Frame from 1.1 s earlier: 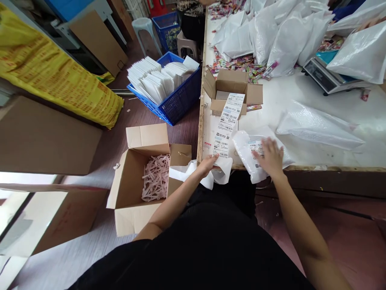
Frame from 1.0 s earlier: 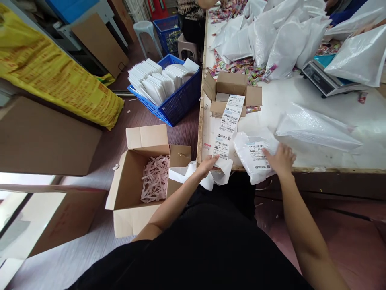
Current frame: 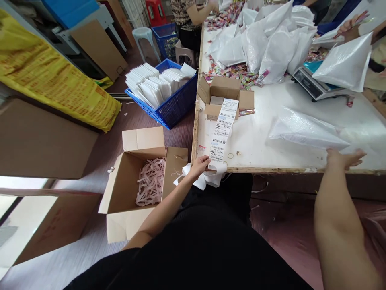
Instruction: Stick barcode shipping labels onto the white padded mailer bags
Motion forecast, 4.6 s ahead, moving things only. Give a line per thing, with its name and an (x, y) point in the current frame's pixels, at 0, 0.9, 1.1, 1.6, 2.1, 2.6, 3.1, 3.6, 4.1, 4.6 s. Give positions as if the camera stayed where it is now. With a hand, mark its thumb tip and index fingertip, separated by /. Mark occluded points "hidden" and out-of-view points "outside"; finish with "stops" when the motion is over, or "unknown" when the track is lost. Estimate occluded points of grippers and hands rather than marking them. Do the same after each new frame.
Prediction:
strip of barcode shipping labels: (223, 131) (225, 128) (225, 128) (225, 128) (225, 128) (225, 128) (225, 128) (221, 132) (211, 139) (223, 140)
white padded mailer bag: (284, 143) (276, 161) (266, 163) (263, 160) (259, 164) (258, 159) stops
barcode shipping label: hidden hidden hidden hidden hidden hidden hidden hidden (203, 167) (220, 170)
thin adhesive backing strip: hidden hidden hidden hidden (302, 182) (305, 188) (253, 189) (212, 176) (139, 173) hidden
left hand: (212, 159)/(213, 159) (245, 158)/(244, 166) (239, 167)/(239, 173) (231, 161)/(233, 169) (222, 161)/(239, 155) (231, 160)/(223, 168) (227, 149)/(226, 146) (209, 184)/(211, 189) (201, 156)/(204, 159) (220, 156)/(226, 161)

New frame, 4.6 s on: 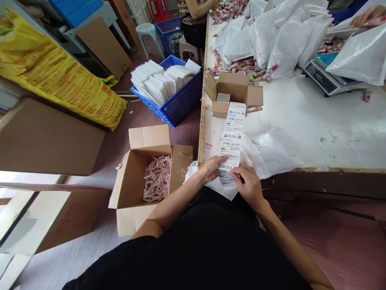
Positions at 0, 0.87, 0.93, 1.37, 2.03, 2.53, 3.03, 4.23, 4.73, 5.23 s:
strip of barcode shipping labels: (232, 137) (226, 133) (227, 132) (228, 133) (240, 129) (229, 127) (222, 125) (230, 128) stops
white padded mailer bag: (361, 56) (361, 56) (361, 56) (361, 56) (361, 56) (361, 56) (361, 56) (361, 56) (336, 135) (378, 102)
barcode shipping label: (229, 168) (258, 154) (261, 154) hidden hidden hidden hidden hidden hidden hidden
barcode shipping label: hidden hidden hidden hidden (238, 157) (321, 184) (339, 181) (323, 192) (330, 168) (367, 139)
left hand: (228, 153)/(234, 159) (220, 153)/(221, 159) (220, 154)/(221, 160) (221, 156)/(221, 160) (232, 163)/(235, 162) unknown
right hand: (235, 172)/(231, 173) (260, 147)/(272, 138) (268, 144)/(282, 142) unknown

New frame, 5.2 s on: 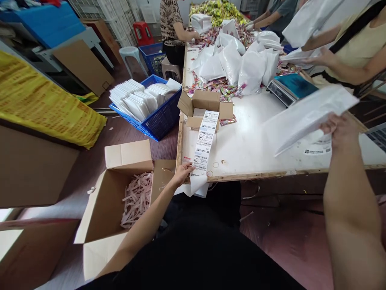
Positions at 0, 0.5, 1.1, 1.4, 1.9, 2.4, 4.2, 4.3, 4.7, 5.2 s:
white padded mailer bag: (314, 118) (253, 162) (253, 162) (254, 162) (253, 163) (254, 168) (247, 173) (247, 174) (234, 165) (242, 166)
barcode shipping label: (316, 147) (280, 226) (232, 216) (241, 224) (245, 226) (259, 237) (262, 241) (260, 229) (256, 178) (234, 168)
left hand: (198, 167)/(197, 165) (208, 172)/(208, 166) (235, 180)/(237, 179) (242, 192)/(244, 192) (240, 194)/(239, 196) unknown
right hand: (325, 117)/(328, 123) (263, 194)/(262, 195) (237, 183)/(238, 192) (248, 188)/(244, 198) (244, 190)/(247, 200) (262, 201)/(262, 212) (267, 202)/(265, 213) unknown

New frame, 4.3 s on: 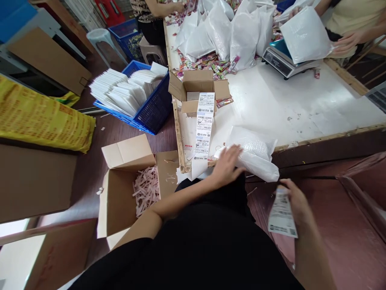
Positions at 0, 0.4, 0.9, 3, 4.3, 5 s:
white padded mailer bag: (250, 151) (236, 145) (244, 145) hidden hidden hidden
white padded mailer bag: (306, 35) (306, 35) (306, 35) (306, 35) (255, 107) (252, 140)
barcode shipping label: (268, 199) (260, 153) (236, 148) hidden hidden hidden
left hand: (240, 164)/(242, 149) (232, 164)/(243, 161) unknown

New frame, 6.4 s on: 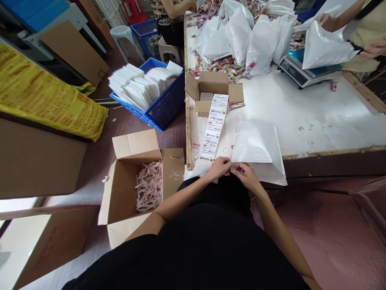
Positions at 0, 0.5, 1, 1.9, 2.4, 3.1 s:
thin adhesive backing strip: hidden (244, 171) (307, 224) (272, 187) (223, 184) (132, 190)
left hand: (231, 165)/(230, 169) (233, 165)/(232, 169) (223, 156)/(227, 155) (229, 149)/(226, 147) (237, 153)/(233, 146) (170, 156)/(167, 152)
right hand: (232, 169)/(234, 171) (235, 169)/(236, 172) (332, 200)/(339, 185) (269, 167)/(269, 174) (245, 166)/(238, 179) (215, 145)/(220, 136)

